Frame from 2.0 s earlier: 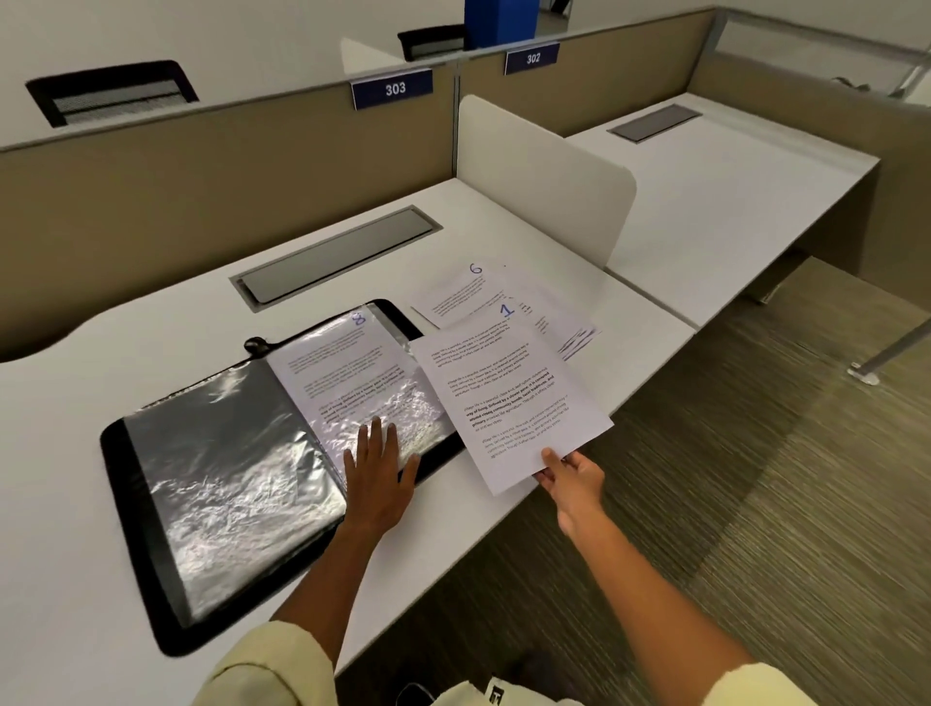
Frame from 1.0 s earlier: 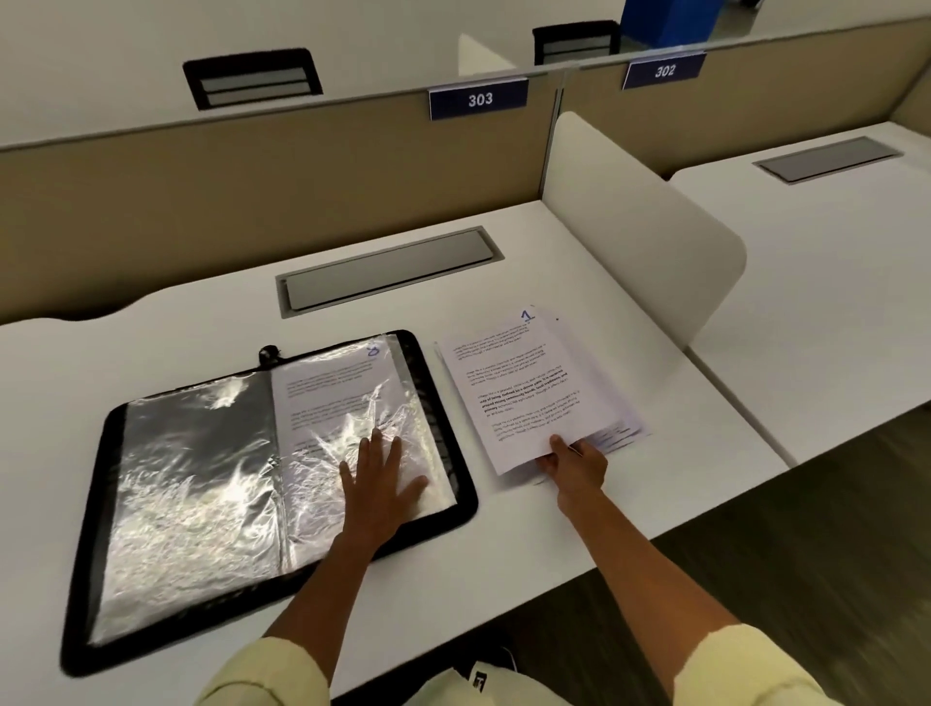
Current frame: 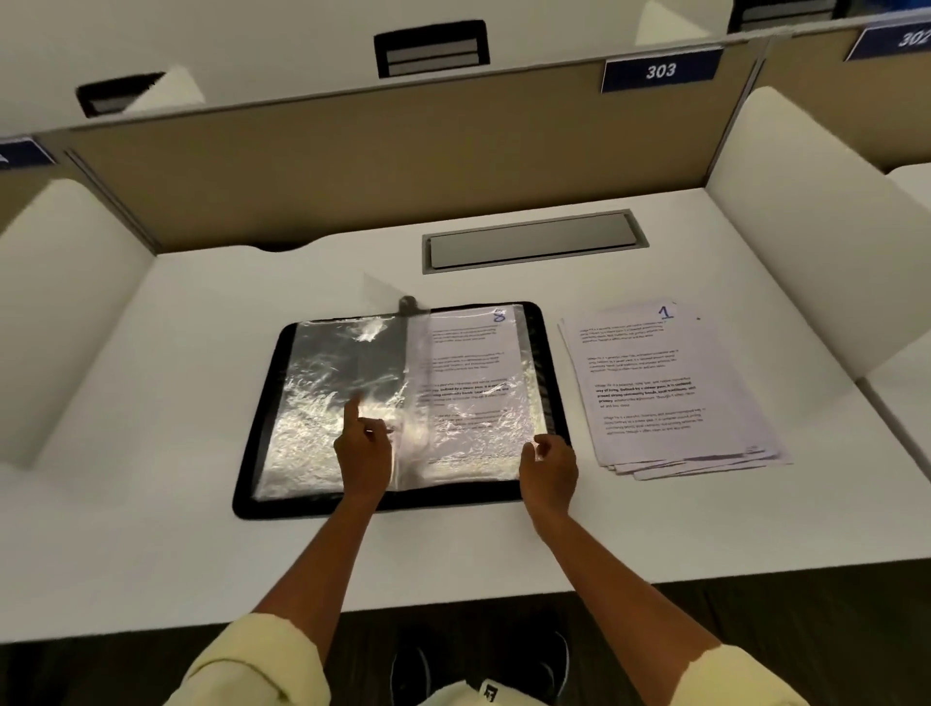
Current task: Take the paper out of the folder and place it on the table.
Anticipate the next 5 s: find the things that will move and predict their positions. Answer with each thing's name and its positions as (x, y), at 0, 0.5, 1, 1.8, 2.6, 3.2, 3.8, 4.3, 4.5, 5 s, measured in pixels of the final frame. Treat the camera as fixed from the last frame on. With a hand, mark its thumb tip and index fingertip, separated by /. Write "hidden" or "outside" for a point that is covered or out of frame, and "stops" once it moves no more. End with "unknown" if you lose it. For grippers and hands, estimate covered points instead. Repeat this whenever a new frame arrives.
printed sheet numbered 8: (467, 384) (467, 384) (467, 384) (467, 384) (467, 384) (467, 384) (465, 381) (471, 410) (472, 432) (472, 442)
left hand: (370, 426)/(364, 393) (300, 427)/(305, 427) (273, 420)/(278, 434) (411, 473)/(405, 451) (439, 459)/(438, 459) (438, 461)/(437, 458) (399, 465)/(412, 442) (391, 473)/(405, 443) stops
right hand: (531, 444)/(535, 440) (519, 455)/(535, 447) (506, 451)/(505, 451) (491, 421)/(483, 427) (531, 467)/(520, 460) (473, 464)/(479, 463) (458, 455)/(463, 454) (470, 486)/(473, 486) (476, 510)/(468, 517) (464, 517)/(463, 517)

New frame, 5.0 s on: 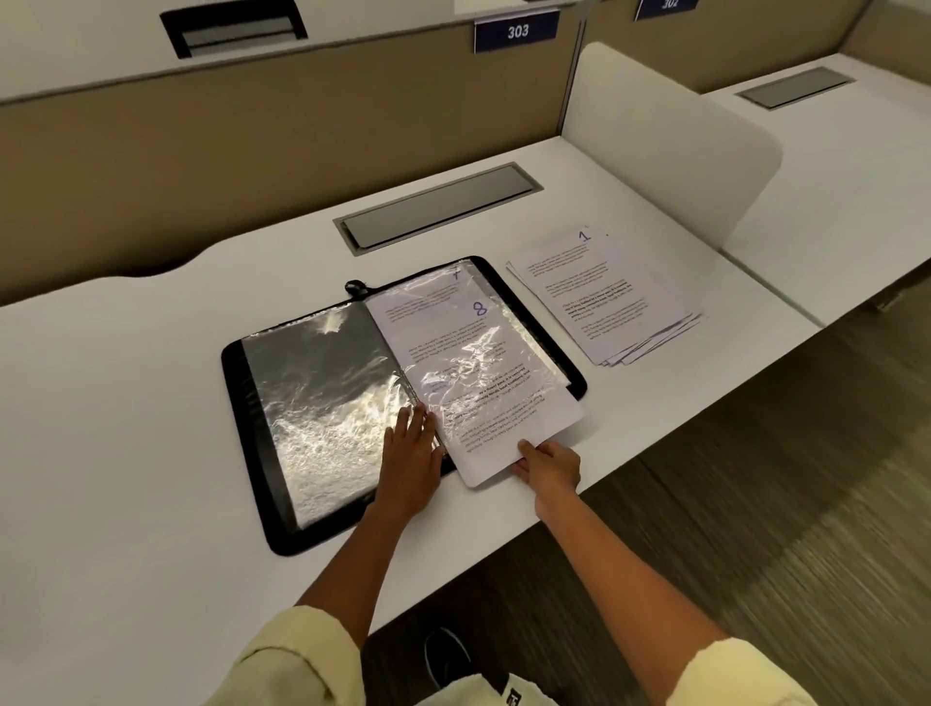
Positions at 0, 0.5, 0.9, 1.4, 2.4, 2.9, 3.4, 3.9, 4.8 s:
printed sheet numbered 8: (484, 389) (515, 433) (555, 480) (636, 517) (599, 352) (600, 303) (602, 286) (608, 288) (601, 289)
left hand: (436, 443)/(428, 412) (454, 481)/(435, 441) (497, 527)/(475, 483) (563, 540)/(540, 491) (513, 387)/(488, 359) (534, 358)/(497, 334) (561, 360)/(499, 334) (526, 356)/(493, 355) (364, 382)/(369, 382)
right hand: (520, 446)/(521, 446) (567, 499)/(567, 493) (625, 561)/(624, 555) (716, 609)/(717, 602) (648, 415)/(646, 410) (643, 354)/(641, 351) (642, 322)/(646, 328) (666, 325)/(645, 339) (553, 358)/(547, 361)

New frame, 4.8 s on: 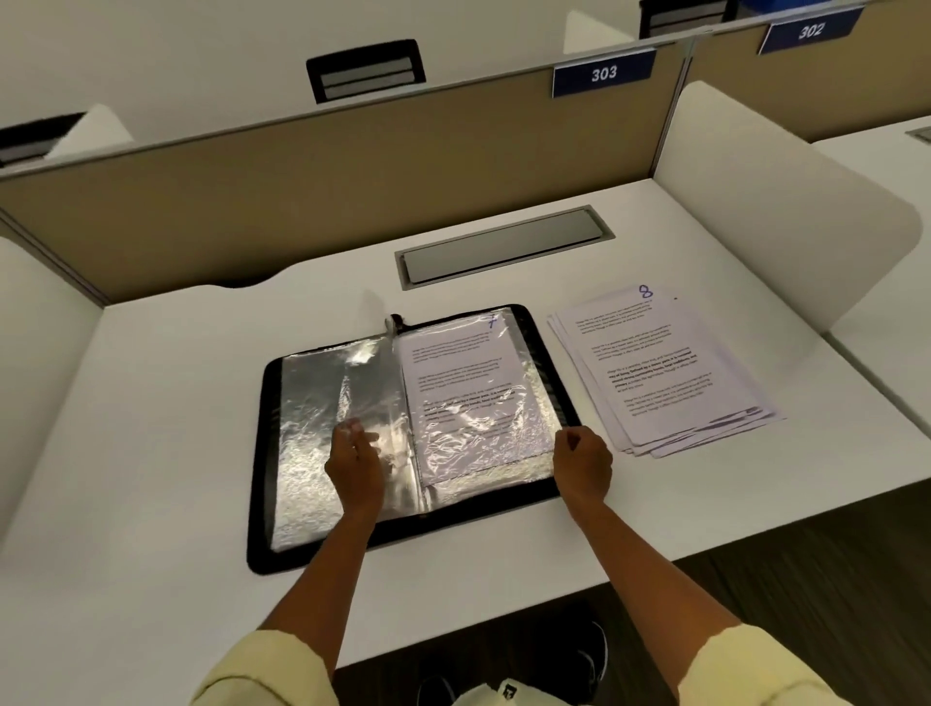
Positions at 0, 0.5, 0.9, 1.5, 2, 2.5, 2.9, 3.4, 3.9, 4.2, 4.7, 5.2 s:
printed sheet numbered 7: (473, 396) (473, 396) (473, 396) (473, 396) (473, 396) (473, 396) (473, 396) (473, 396) (469, 389) (468, 390) (471, 400) (484, 457)
left hand: (353, 426)/(362, 425) (283, 467)/(287, 458) (265, 462)/(268, 459) (400, 462)/(388, 430) (498, 488)/(481, 452) (478, 464)/(472, 467) (482, 459)/(471, 469) (474, 473)/(478, 473) (477, 468)/(475, 461) (461, 467)/(459, 454) (419, 497)/(423, 465) (420, 509)/(421, 477)
right hand: (563, 434)/(559, 436) (537, 457)/(555, 443) (537, 465)/(552, 450) (552, 454)/(554, 445) (545, 423)/(553, 431) (563, 414)/(548, 431) (545, 459)/(534, 464) (506, 473)/(501, 461) (487, 477)/(500, 467) (481, 470)/(484, 465) (487, 473)/(489, 476) (519, 536)/(517, 539)

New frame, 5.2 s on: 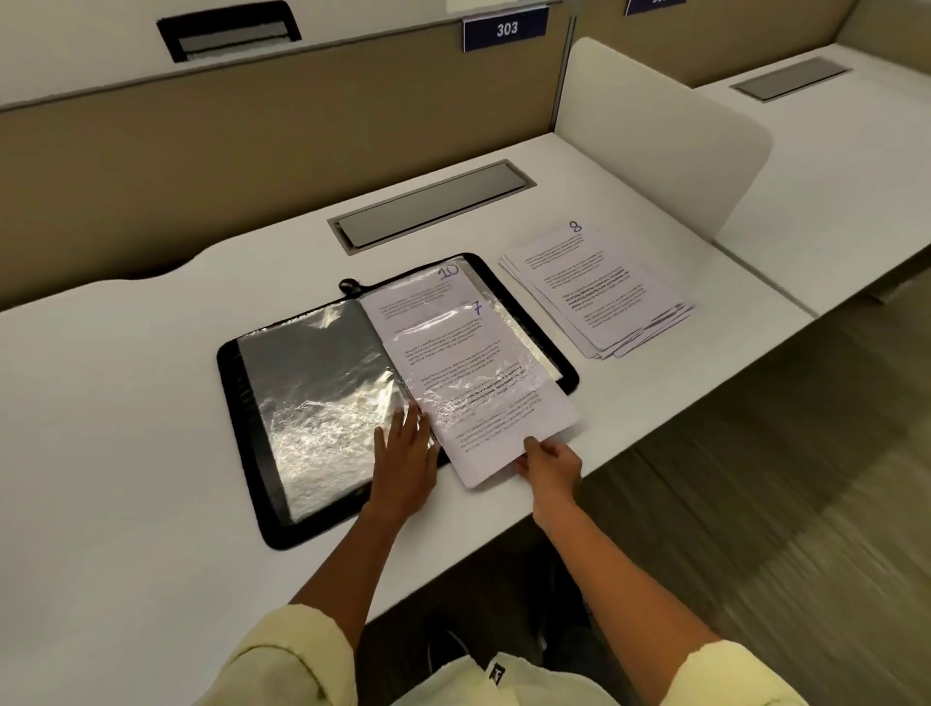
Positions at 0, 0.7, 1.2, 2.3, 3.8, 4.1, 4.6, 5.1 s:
printed sheet numbered 7: (477, 389) (499, 420) (556, 489) (614, 414) (588, 288) stops
left hand: (434, 445)/(422, 420) (451, 473)/(437, 436) (493, 542)/(477, 497) (534, 457)/(516, 417) (521, 358)/(502, 356) (492, 347)/(487, 329) (406, 356)/(399, 348) (329, 413)/(324, 402)
right hand: (529, 444)/(528, 446) (549, 491)/(553, 488) (624, 580)/(628, 573) (662, 503)/(664, 497) (638, 320)/(627, 334) (627, 332)/(608, 346) (555, 355)/(554, 362) (544, 372)/(551, 364)

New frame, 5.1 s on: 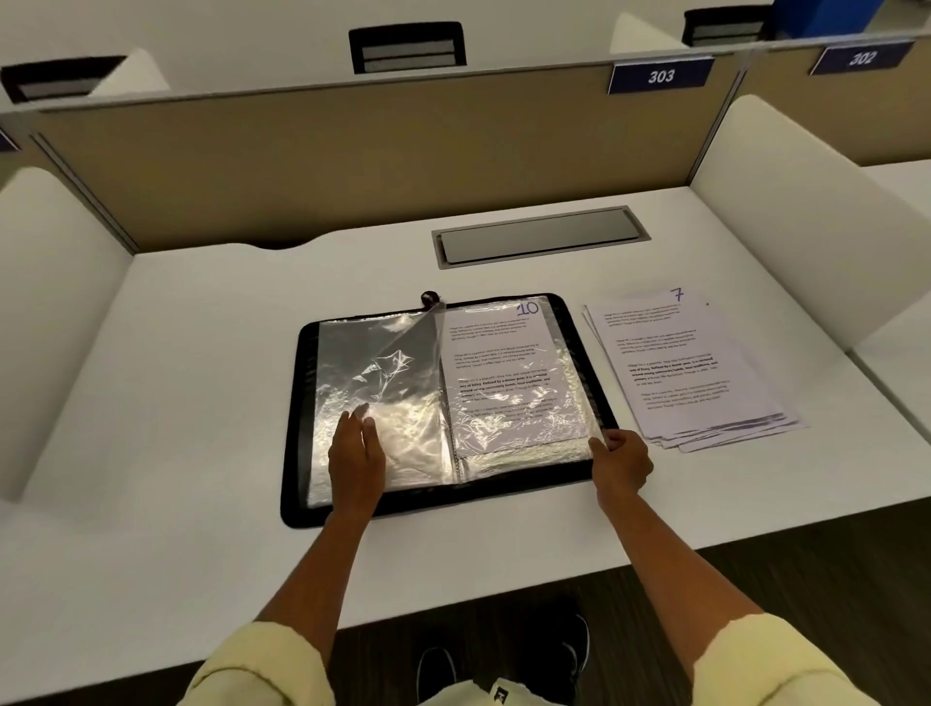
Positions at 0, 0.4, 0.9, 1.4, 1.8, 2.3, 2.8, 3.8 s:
left hand: (366, 419)/(367, 406) (326, 436)/(331, 437) (392, 406)/(383, 383) (521, 461)/(504, 424) (498, 439)/(502, 434) (506, 434)/(503, 435) (503, 428)/(505, 426) (468, 452)/(451, 412)
right hand: (592, 443)/(602, 436) (597, 443)/(598, 437) (593, 444)/(605, 438) (569, 426)/(594, 412) (527, 399)/(545, 396) (546, 436)/(534, 441) (542, 458)/(554, 447) (526, 437)/(530, 438)

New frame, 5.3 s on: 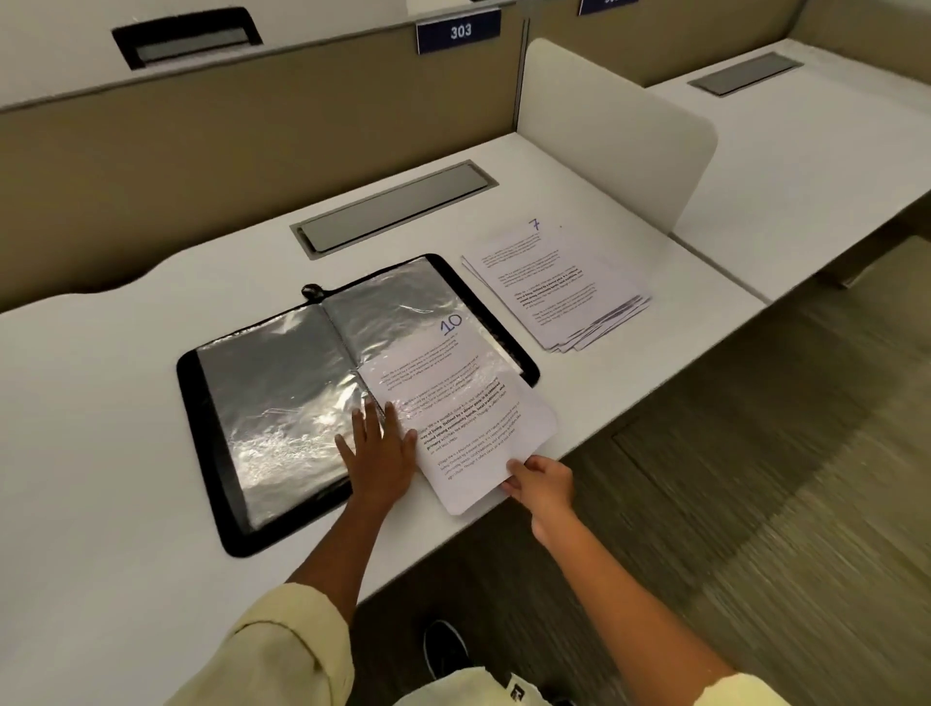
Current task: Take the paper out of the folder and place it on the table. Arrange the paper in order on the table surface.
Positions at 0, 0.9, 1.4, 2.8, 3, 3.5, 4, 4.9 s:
printed sheet numbered 10: (455, 410) (604, 531) (682, 483) (567, 252) (570, 249) (577, 248) (581, 247) (569, 205)
stack of printed sheets: (557, 288) (557, 288) (557, 288) (557, 288) (557, 288) (560, 288) (557, 287) (539, 246)
left hand: (411, 427)/(384, 404) (513, 511)/(478, 474) (571, 468)/(520, 434) (516, 293)/(517, 304) (513, 291)/(507, 289) (528, 283)/(496, 283) (532, 276)/(508, 285) (554, 255)/(515, 256)
right hand: (511, 466)/(510, 463) (640, 573)/(641, 564) (699, 543)/(702, 532) (590, 314)/(588, 315) (586, 308)/(589, 321) (609, 254)/(611, 250) (591, 259)/(598, 250) (599, 233)/(597, 226)

